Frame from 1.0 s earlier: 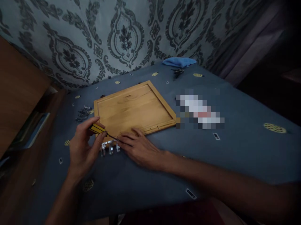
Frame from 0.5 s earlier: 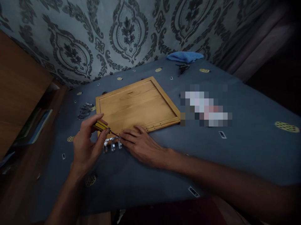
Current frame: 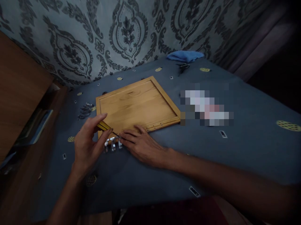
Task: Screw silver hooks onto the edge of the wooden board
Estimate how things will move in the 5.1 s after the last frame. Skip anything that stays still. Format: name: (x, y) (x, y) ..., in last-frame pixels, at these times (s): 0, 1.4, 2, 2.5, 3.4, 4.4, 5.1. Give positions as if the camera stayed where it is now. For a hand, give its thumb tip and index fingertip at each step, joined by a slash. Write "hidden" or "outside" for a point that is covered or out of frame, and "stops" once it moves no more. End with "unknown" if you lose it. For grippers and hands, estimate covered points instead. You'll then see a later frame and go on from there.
yellow-handled screwdriver: (109, 129) (108, 129) (108, 128) (108, 128) (109, 130) (102, 130) (107, 130)
left hand: (109, 129)/(105, 116) (109, 128)/(105, 115) (110, 128)/(105, 113) (110, 127)/(104, 114) (103, 104)/(107, 115) (82, 100)/(96, 114) (98, 107)/(106, 118)
right hand: (126, 146)/(117, 141) (130, 148)/(119, 147) stops

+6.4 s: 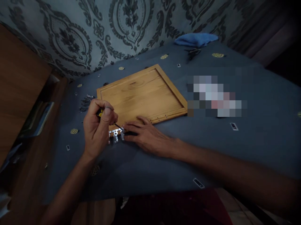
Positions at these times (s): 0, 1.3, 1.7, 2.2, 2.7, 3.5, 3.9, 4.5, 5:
yellow-handled screwdriver: (111, 120) (100, 123) (102, 124) (104, 122) (105, 124) (102, 125) (99, 125) (101, 125) (104, 126)
left hand: (112, 105)/(110, 112) (98, 106)/(98, 111) (95, 104)/(101, 112) (104, 100)/(108, 103) (110, 109)/(113, 108) (104, 107)/(105, 104) (98, 103)/(98, 103) (101, 106)/(101, 105) (109, 107)/(111, 109)

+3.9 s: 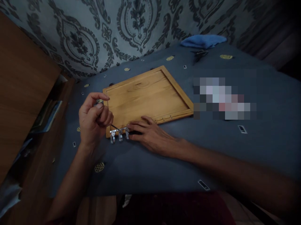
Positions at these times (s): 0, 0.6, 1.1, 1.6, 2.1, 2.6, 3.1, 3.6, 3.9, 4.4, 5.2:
yellow-handled screwdriver: (108, 122) (109, 122) (112, 123) (111, 122) (111, 122) (113, 121) (105, 117) (106, 124) (111, 123) (117, 122) (121, 121)
left hand: (108, 101)/(108, 101) (111, 104)/(110, 103) (118, 105)/(119, 107) (110, 98)/(112, 104) (106, 95)/(106, 101) (120, 103)/(116, 101) (101, 95)/(101, 95) (102, 102)/(99, 102) (108, 101)/(104, 103) (115, 100)/(112, 103) (129, 105)/(127, 102)

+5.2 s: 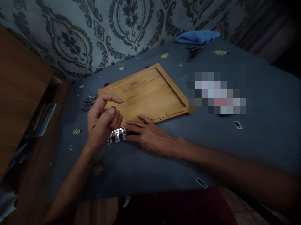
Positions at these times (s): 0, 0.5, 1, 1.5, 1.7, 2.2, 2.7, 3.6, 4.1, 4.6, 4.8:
yellow-handled screwdriver: (113, 123) (116, 122) (115, 122) (95, 122) (88, 125) (94, 124) (94, 124) (97, 118) (109, 120) stops
left hand: (121, 105)/(119, 103) (123, 108)/(128, 101) (122, 104)/(122, 98) (88, 96)/(91, 97) (83, 100)/(87, 100) (92, 106)/(95, 106) (90, 105)/(94, 107) (70, 96)/(84, 105) (97, 106)/(98, 112) (110, 144)/(105, 130) (113, 144)/(104, 128)

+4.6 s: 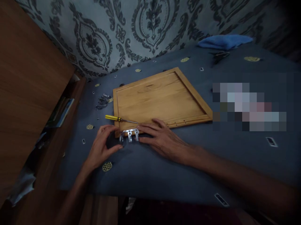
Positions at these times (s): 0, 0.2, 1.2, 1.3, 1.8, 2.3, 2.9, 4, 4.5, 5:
small metal screw: hidden hidden hidden hidden hidden hidden hidden (109, 126) (133, 128) (137, 128)
left hand: (123, 143)/(119, 129) (125, 144)/(118, 127) (125, 144)/(118, 125) (115, 134)/(111, 122) (98, 119)/(99, 119) (96, 120)/(98, 120) (94, 120)/(94, 122) (109, 125)/(107, 127) (134, 126)/(131, 130) (137, 129)/(135, 132)

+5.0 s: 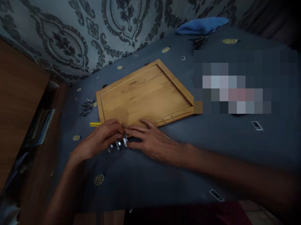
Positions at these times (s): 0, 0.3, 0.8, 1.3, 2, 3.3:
left hand: (123, 134)/(122, 137) (123, 133)/(122, 138) (125, 134)/(123, 138) (120, 132)/(122, 134) (124, 145)/(124, 132) (123, 153)/(122, 142)

